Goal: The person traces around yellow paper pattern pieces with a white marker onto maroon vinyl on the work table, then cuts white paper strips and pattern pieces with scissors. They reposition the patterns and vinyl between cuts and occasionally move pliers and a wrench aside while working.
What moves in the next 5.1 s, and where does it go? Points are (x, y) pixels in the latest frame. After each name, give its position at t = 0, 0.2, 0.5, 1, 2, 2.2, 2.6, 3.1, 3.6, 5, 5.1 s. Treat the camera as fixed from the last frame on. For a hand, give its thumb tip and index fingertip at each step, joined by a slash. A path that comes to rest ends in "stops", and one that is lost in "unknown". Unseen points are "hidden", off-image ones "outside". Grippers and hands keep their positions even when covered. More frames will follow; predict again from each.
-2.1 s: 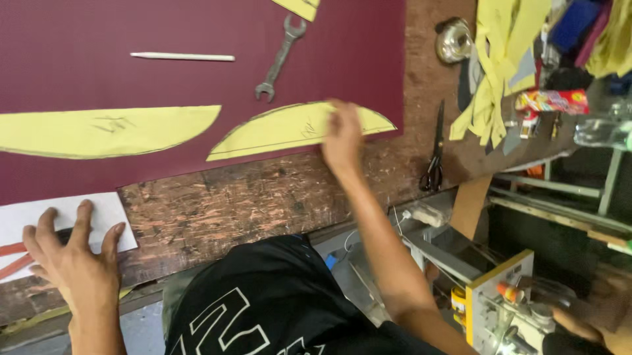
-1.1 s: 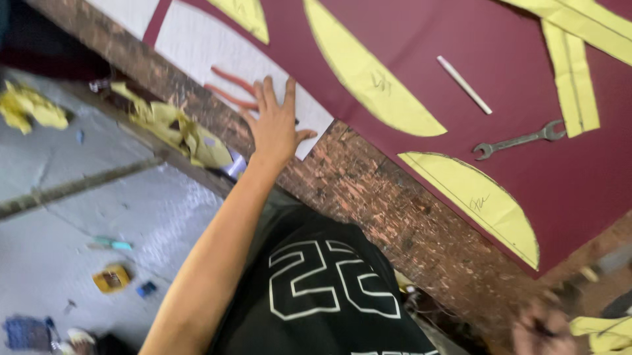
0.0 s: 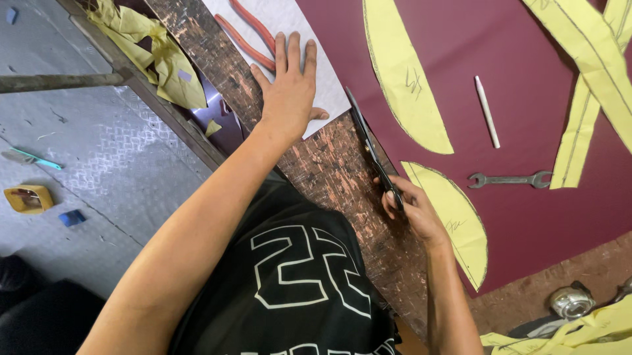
black scissors: (372, 151) (372, 151) (372, 150) (369, 137) (363, 119) (363, 118) (357, 105) (351, 86) (344, 68) (329, 22) (328, 20)
left hand: (324, 119)/(308, 43) (324, 119)/(309, 42) (325, 118)/(309, 43) (327, 119)/(309, 45) (314, 120)/(294, 31) (316, 121)/(295, 32) (317, 122)/(296, 33) (299, 78)/outside (301, 78)/outside (284, 39)/outside (284, 39)/outside
right hand: (384, 194)/(376, 183) (385, 194)/(378, 181) (384, 193)/(378, 178) (384, 181)/(376, 169) (378, 158)/(370, 148) (378, 157)/(372, 146) (376, 146)/(368, 137) (371, 130)/(364, 120) (366, 112)/(358, 105) (361, 66)/(352, 63) (360, 65)/(352, 61)

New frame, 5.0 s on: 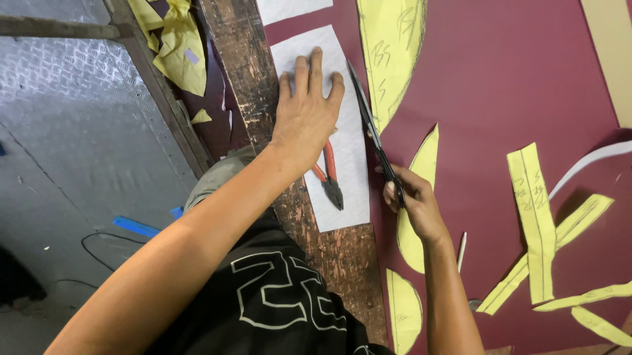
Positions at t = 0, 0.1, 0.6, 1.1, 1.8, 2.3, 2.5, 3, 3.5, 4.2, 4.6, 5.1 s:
black scissors: (374, 136) (374, 134) (376, 125) (371, 110) (378, 109) (456, 59) (443, 54) (437, 16) (441, 21) (406, 30) (395, 31) (459, 57)
left hand: (330, 129)/(333, 75) (330, 129)/(334, 74) (330, 130)/(337, 73) (330, 127)/(337, 75) (329, 115)/(339, 74) (327, 119)/(341, 74) (328, 119)/(341, 76) (332, 129)/(340, 79) (331, 148)/(342, 83) (335, 139)/(343, 79) (332, 165)/(343, 82) (325, 163)/(348, 128)
right hand: (386, 185)/(378, 172) (386, 183)/(379, 170) (387, 171)/(381, 158) (384, 159)/(378, 146) (398, 152)/(389, 142) (512, 74)/(492, 77) (501, 68)/(479, 78) (493, 24)/(471, 20) (499, 25)/(470, 17) (479, 23)/(453, 11) (460, 26)/(442, 13) (497, 114)/(485, 93)

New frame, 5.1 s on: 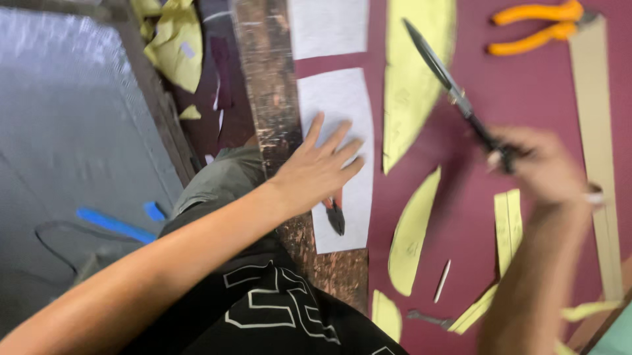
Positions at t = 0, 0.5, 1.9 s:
black scissors: (460, 101) (395, 262) (346, 242)
red-handled pliers: (333, 204) (349, 197) outside
left hand: (328, 186)/(354, 156) (315, 167)/(339, 164) outside
right hand: (488, 158)/(479, 136) (376, 296)/(369, 276) (313, 254)/(319, 242)

